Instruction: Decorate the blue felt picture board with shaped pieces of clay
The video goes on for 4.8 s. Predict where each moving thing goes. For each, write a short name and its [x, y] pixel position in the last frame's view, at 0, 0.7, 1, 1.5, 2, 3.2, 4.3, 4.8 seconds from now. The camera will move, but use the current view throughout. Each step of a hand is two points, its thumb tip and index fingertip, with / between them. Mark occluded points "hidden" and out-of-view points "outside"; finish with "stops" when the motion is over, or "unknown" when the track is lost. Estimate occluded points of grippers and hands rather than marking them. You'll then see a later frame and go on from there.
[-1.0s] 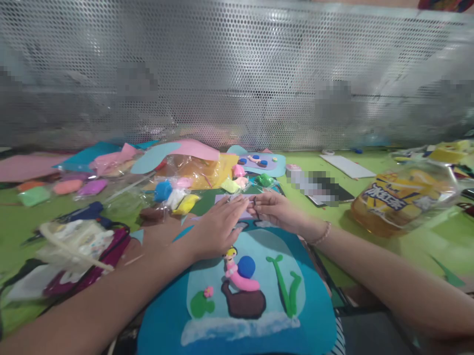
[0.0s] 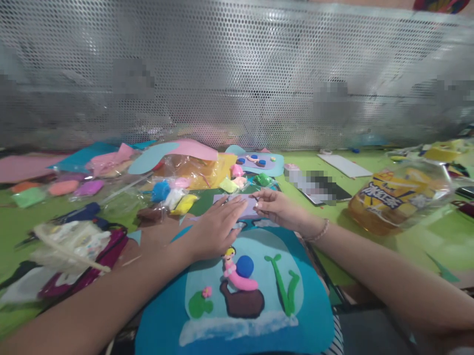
thin black clay strip: [255, 199] [255, 200] [257, 204] [257, 204] [259, 206] [258, 208] [258, 215] [262, 214]
right hand: [255, 206]/[253, 197] [256, 206]/[251, 197] [256, 205]/[250, 196] [255, 200]/[250, 197] [255, 202]/[252, 201] [257, 205]/[262, 209] [256, 205]/[254, 214] [257, 204]/[255, 213]

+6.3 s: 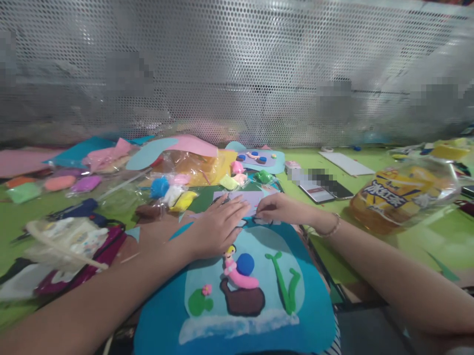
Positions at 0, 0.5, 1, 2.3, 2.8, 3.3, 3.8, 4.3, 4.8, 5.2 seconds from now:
right hand: [258, 217]/[259, 219] [263, 222]/[258, 226] [263, 221]/[259, 224] [266, 215]/[256, 219] [267, 217]/[263, 219] [268, 221]/[262, 222] [263, 229]/[265, 227] [271, 230]/[266, 230] [274, 226]/[268, 227] [269, 226]/[262, 228]

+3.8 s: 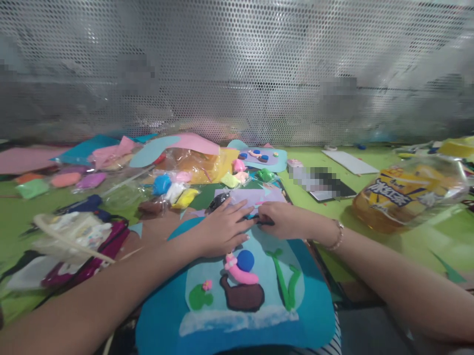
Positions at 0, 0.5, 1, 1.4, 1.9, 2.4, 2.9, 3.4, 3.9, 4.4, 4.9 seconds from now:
right hand: [262, 227]/[265, 224] [271, 228]/[266, 227] [274, 224]/[268, 224] [269, 224]/[262, 226] stops

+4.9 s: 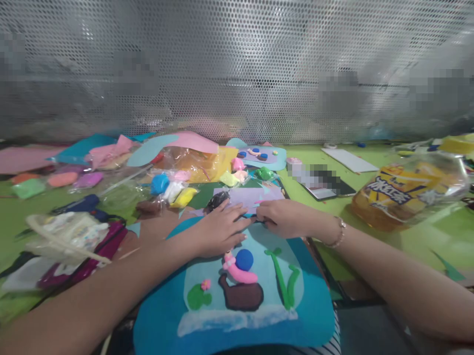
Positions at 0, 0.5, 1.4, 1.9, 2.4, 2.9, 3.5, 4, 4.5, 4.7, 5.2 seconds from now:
right hand: [269, 222]/[264, 224] [269, 222]/[264, 224] [268, 221]/[263, 225] [268, 221]/[263, 225] [268, 221]/[263, 225] [271, 218]/[265, 221] [266, 219]/[265, 224] [264, 217]/[264, 220] [257, 219]/[261, 210] [256, 220]/[252, 198] [256, 221]/[247, 197]

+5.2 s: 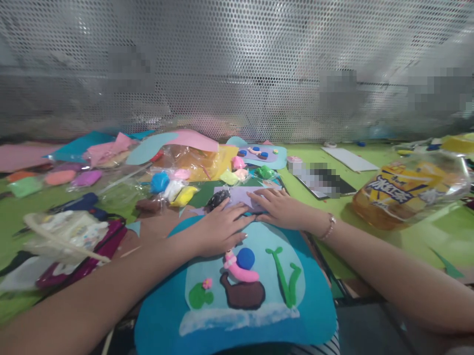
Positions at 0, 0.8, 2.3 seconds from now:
right hand: [256, 219]/[248, 196] [264, 212]/[250, 197] [261, 218]/[249, 201]

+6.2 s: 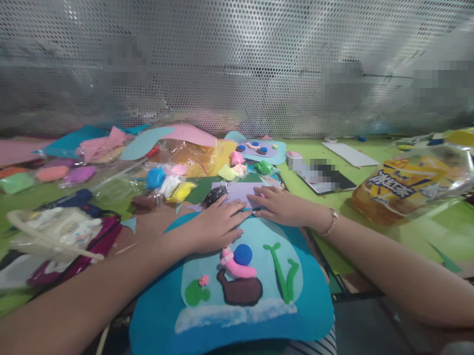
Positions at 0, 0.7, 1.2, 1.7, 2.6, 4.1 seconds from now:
right hand: [256, 214]/[248, 198] [256, 210]/[248, 198] [259, 201]/[249, 199] [263, 212]/[252, 197] stops

